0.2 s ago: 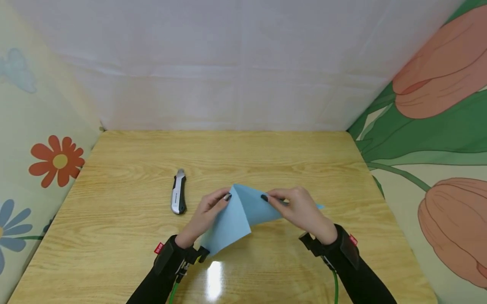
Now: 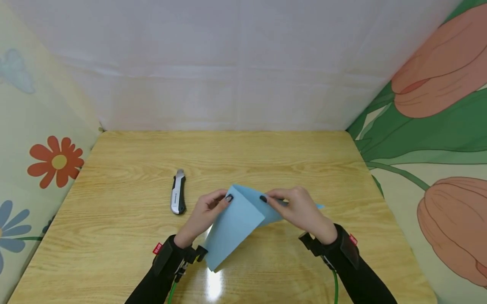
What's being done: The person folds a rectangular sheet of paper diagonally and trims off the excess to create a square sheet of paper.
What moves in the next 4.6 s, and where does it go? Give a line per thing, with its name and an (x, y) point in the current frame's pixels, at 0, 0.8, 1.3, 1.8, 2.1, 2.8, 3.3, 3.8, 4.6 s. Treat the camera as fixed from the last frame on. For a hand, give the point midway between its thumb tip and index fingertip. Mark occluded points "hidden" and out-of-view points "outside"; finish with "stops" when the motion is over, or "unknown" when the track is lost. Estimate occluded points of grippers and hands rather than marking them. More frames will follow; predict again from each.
light blue paper sheet: (243, 215) (243, 211) (242, 211) (244, 214) (244, 216) (245, 223) (245, 229) (245, 226) (249, 224)

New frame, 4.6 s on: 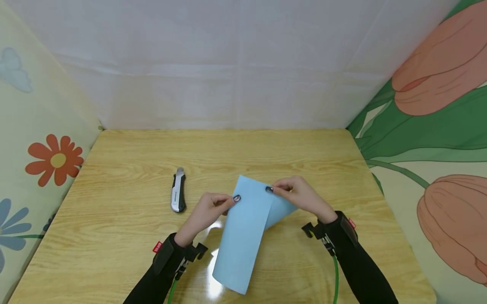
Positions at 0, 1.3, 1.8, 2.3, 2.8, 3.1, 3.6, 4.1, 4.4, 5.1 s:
light blue paper sheet: (249, 222) (253, 235) (262, 216) (262, 216) (262, 217) (265, 221) (265, 222) (264, 219) (264, 218) (260, 218)
left hand: (229, 203) (237, 219) (220, 198) (215, 198) (216, 196) (218, 201) (216, 205) (215, 196) (214, 196) (208, 195)
right hand: (264, 192) (254, 209) (271, 195) (273, 196) (274, 197) (275, 200) (275, 202) (276, 200) (276, 200) (271, 199)

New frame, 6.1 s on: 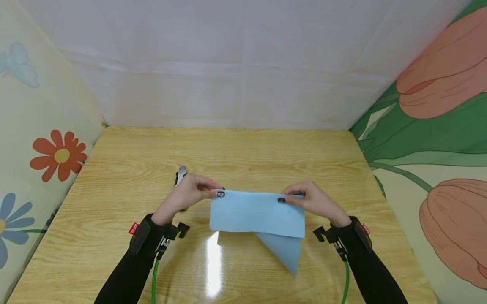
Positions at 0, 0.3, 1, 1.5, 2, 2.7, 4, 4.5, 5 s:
left hand: (212, 193) (212, 191) (217, 195) (221, 197) (228, 197) (231, 197) (240, 197) (240, 197) (229, 198)
right hand: (275, 200) (275, 199) (272, 200) (270, 200) (268, 200) (261, 200) (248, 198) (248, 198) (259, 200)

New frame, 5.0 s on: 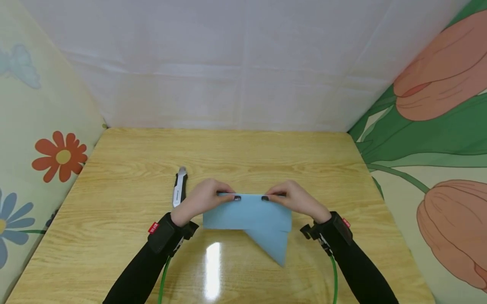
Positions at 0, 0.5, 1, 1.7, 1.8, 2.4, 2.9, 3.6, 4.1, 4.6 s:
light blue paper sheet: (255, 220) (259, 218) (259, 219) (253, 218) (251, 219) (240, 218) (239, 215) stops
left hand: (229, 198) (221, 198) (215, 197) (205, 190) (205, 188) (200, 180) (214, 191) (230, 225) (228, 225) (227, 215)
right hand: (259, 200) (270, 200) (277, 202) (278, 203) (276, 206) (266, 217) (263, 220) (257, 220) unknown

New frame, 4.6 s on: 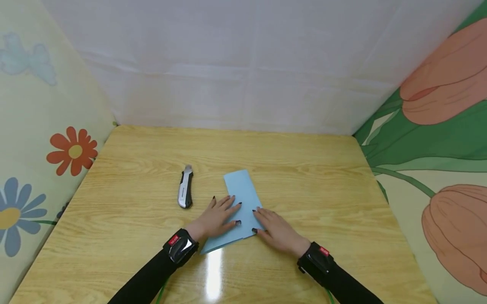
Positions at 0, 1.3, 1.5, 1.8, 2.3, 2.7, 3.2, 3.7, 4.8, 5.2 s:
light blue paper sheet: (240, 211) (240, 211) (240, 211) (240, 211) (240, 211) (240, 211) (240, 211) (241, 210) (228, 207) (228, 206)
silver and black utility knife: (186, 187) (191, 178) (205, 174) (243, 193) (257, 211) (268, 204) (284, 199) (283, 204) (272, 218) (276, 218)
left hand: (231, 213) (182, 189) (197, 187) (234, 202) (252, 219) (250, 218) (243, 226) (246, 229) (234, 215) (234, 212)
right hand: (249, 223) (259, 210) (257, 210) (250, 205) (245, 212) (257, 200) (276, 197) (276, 202) (266, 226) (269, 223)

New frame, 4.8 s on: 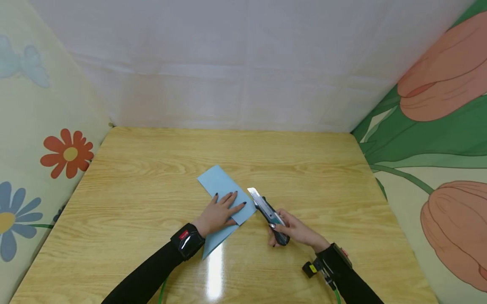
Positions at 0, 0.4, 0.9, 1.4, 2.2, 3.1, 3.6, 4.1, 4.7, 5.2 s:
silver and black utility knife: (271, 218) (275, 218) (279, 209) (267, 230) (272, 226) stops
left hand: (233, 215) (233, 212) (231, 210) (230, 210) (229, 210) (236, 207) (234, 206) (231, 205) (231, 207) (231, 209)
right hand: (265, 225) (267, 222) (268, 213) (264, 235) (270, 232) (268, 237) (268, 238) (269, 235) stops

